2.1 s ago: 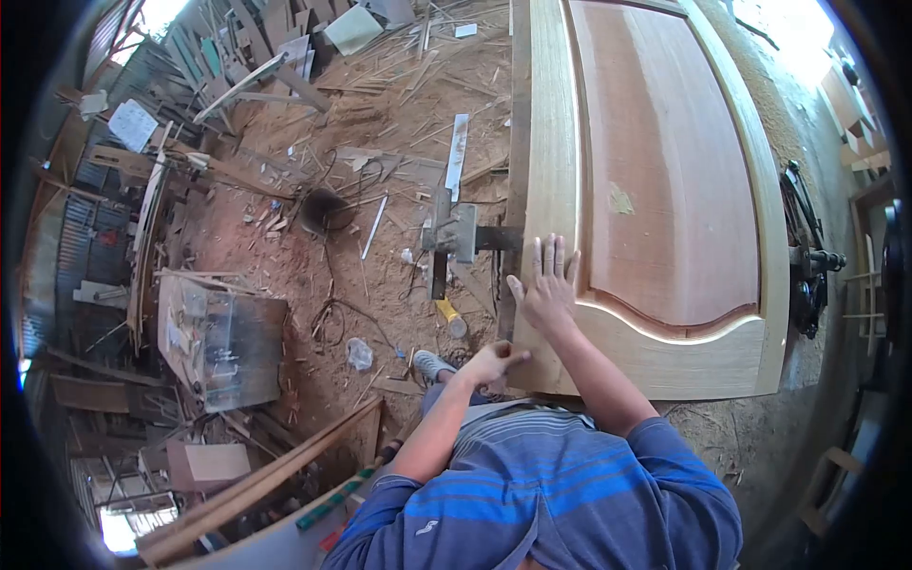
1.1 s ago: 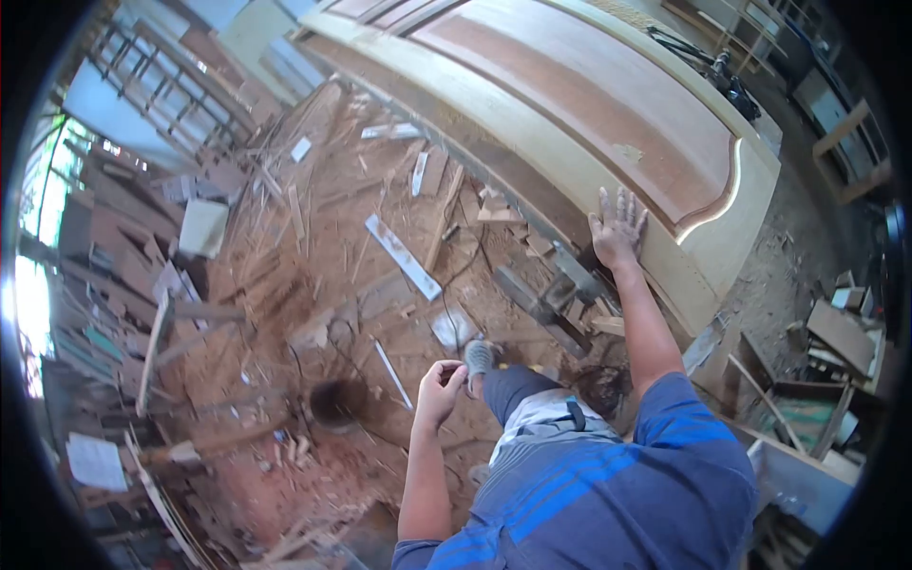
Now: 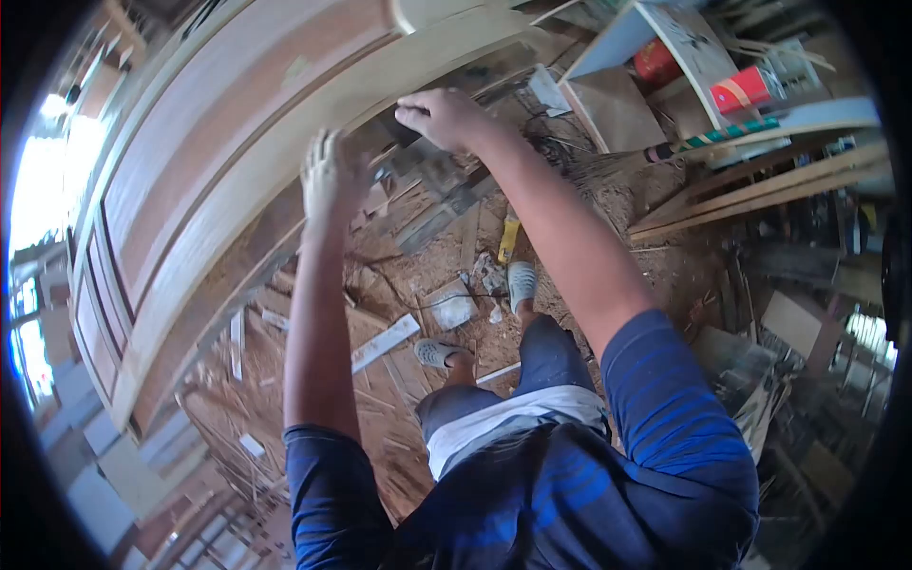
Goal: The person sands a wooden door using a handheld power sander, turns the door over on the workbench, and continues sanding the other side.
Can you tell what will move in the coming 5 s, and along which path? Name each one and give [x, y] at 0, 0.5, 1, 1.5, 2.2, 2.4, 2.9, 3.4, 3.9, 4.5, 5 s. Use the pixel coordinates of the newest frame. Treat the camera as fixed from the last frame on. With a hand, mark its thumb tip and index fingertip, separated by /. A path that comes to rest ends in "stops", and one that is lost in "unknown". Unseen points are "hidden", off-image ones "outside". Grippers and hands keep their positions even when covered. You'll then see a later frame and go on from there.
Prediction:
yellow handheld power sander: [509, 237] [509, 237] [511, 227] [573, 189] [244, 288] [204, 268] [109, 350] [126, 432] [111, 421] [113, 416] [113, 429]
left hand: [365, 156]/[342, 131] [360, 97]/[341, 83] [352, 107]/[329, 88] [367, 107]/[346, 79] [295, 377]/[256, 333] [228, 354]/[183, 323] [157, 409]/[139, 400] [156, 464]/[155, 458] [157, 473]/[162, 471] [106, 419]/[116, 416] [107, 429]/[117, 428]
right hand: [400, 114]/[404, 103] [532, 230]/[536, 234] [504, 228]/[518, 230] [564, 196]/[568, 183] [214, 345]/[220, 300] [192, 280]/[205, 262] [91, 359]/[96, 350] [115, 429]/[117, 423] [105, 425]/[106, 416] [111, 424]/[111, 413] [111, 437]/[110, 426]

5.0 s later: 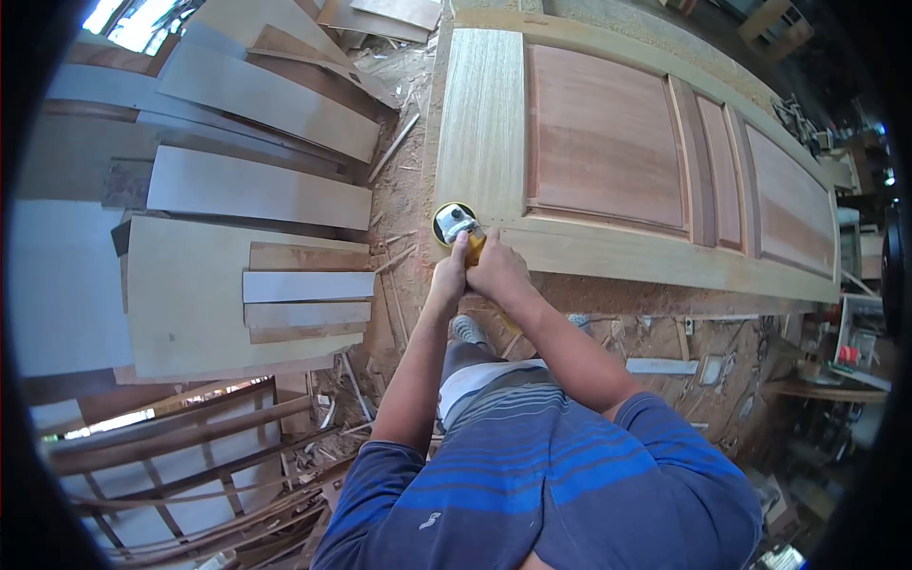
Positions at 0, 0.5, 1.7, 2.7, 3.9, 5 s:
yellow handheld power sander: [476, 251] [499, 253] [471, 259] [619, 312] [584, 319] [592, 287]
left hand: [459, 233]/[478, 257] [488, 226]/[501, 257] [460, 238]/[479, 253] [578, 282]/[561, 272] [452, 248]/[421, 222] [532, 269]/[522, 222]
right hand: [466, 261]/[493, 242] [488, 262]/[518, 243] [465, 274]/[491, 252] [610, 302]/[642, 302] [573, 310]/[615, 307] [582, 277]/[615, 277]

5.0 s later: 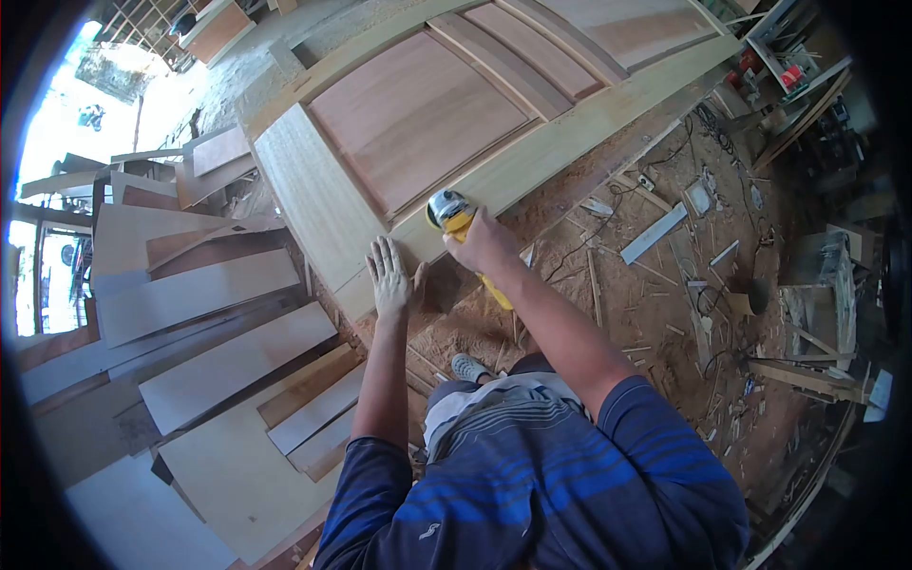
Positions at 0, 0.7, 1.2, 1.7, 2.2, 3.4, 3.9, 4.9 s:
yellow handheld power sander: [469, 237] [596, 147] [606, 144] [500, 211] [380, 273] [602, 149] [644, 121] [578, 178]
right hand: [451, 238]/[484, 211] [580, 132]/[603, 131] [587, 123]/[609, 128] [479, 210]/[511, 187] [379, 279]/[393, 254] [604, 148]/[614, 139] [639, 116]/[650, 115] [582, 186]/[586, 174]

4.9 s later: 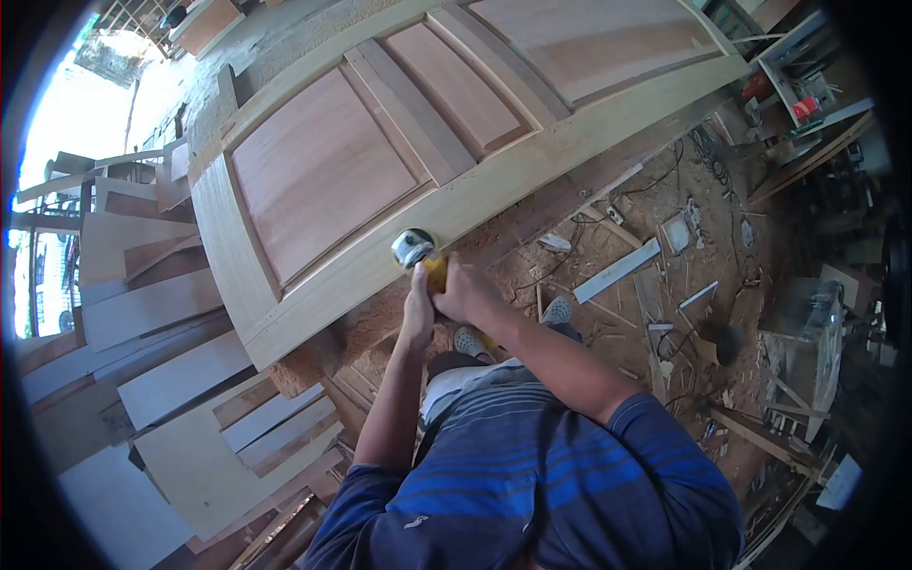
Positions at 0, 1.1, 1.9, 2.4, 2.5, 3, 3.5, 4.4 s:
yellow handheld power sander: [437, 276] [632, 163] [466, 270] [468, 230] [491, 209] [600, 139] [644, 121] [481, 219]
left hand: [415, 263]/[445, 268] [628, 140]/[626, 167] [441, 261]/[465, 256] [443, 213]/[466, 212] [468, 191]/[490, 196] [587, 117]/[594, 137] [640, 98]/[637, 125] [462, 211]/[478, 205]
right hand: [435, 289]/[455, 267] [627, 161]/[637, 160] [465, 285]/[478, 251] [463, 240]/[481, 212] [487, 214]/[504, 190] [598, 142]/[607, 131] [641, 118]/[648, 115] [486, 232]/[492, 203]

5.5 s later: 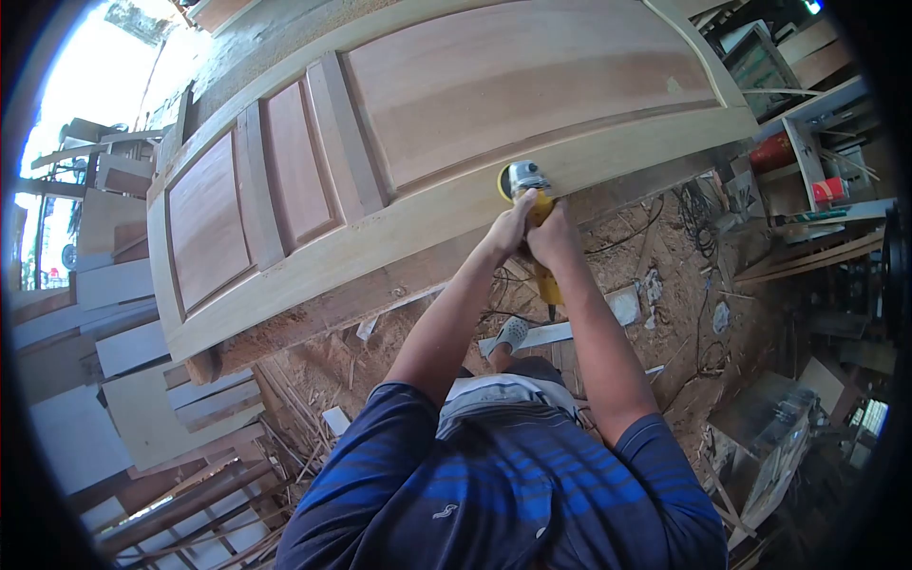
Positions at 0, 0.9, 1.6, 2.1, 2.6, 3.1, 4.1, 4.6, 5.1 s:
yellow handheld power sander: [537, 217] [364, 299] [490, 250] [651, 192] [682, 183] [594, 212] [528, 194] [665, 154] [718, 146]
left hand: [530, 188]/[541, 213] [343, 286]/[371, 278] [473, 227]/[497, 233] [653, 170]/[646, 188] [682, 155]/[669, 179] [587, 184]/[587, 198] [513, 169]/[533, 185] [662, 130]/[661, 150] [720, 124]/[708, 146]
right hand: [526, 212]/[553, 206] [356, 312]/[382, 277] [482, 256]/[508, 234] [648, 190]/[661, 189] [680, 171]/[691, 174] [590, 213]/[605, 201] [522, 195]/[544, 172] [665, 153]/[676, 144] [717, 138]/[723, 140]

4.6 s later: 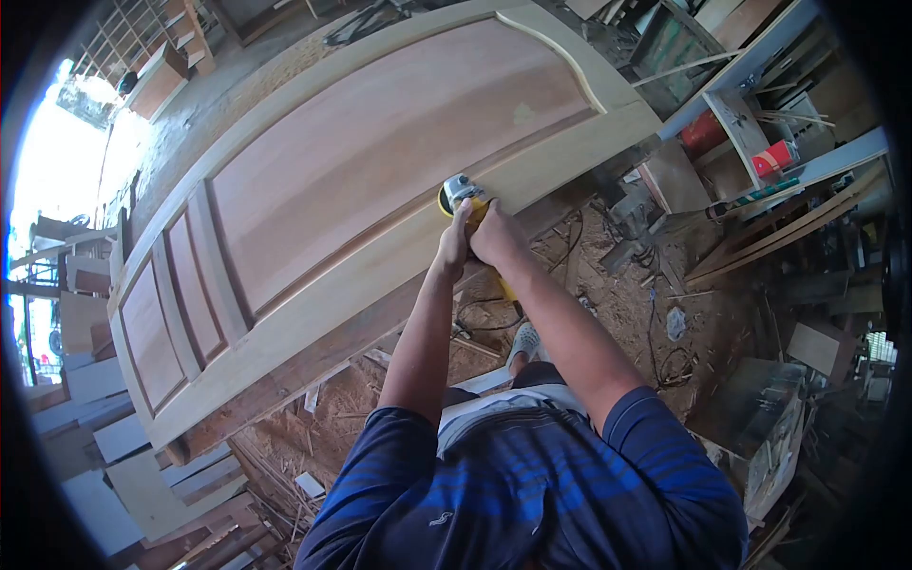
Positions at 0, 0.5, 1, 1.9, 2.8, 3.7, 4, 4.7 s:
yellow handheld power sander: [480, 224] [576, 178] [454, 243] [290, 355] [572, 205] [500, 215] [560, 180] [643, 135]
left hand: [465, 200]/[484, 215] [569, 150]/[568, 178] [437, 226]/[455, 241] [267, 350]/[296, 333] [436, 242]/[393, 222] [428, 245]/[391, 223] [430, 235]/[389, 219] unknown
right hand: [472, 226]/[499, 204] [566, 171]/[584, 166] [440, 247]/[464, 226] [288, 360]/[298, 334] [558, 199]/[584, 192] [487, 217]/[513, 203] [548, 174]/[569, 169] [632, 118]/[645, 130]

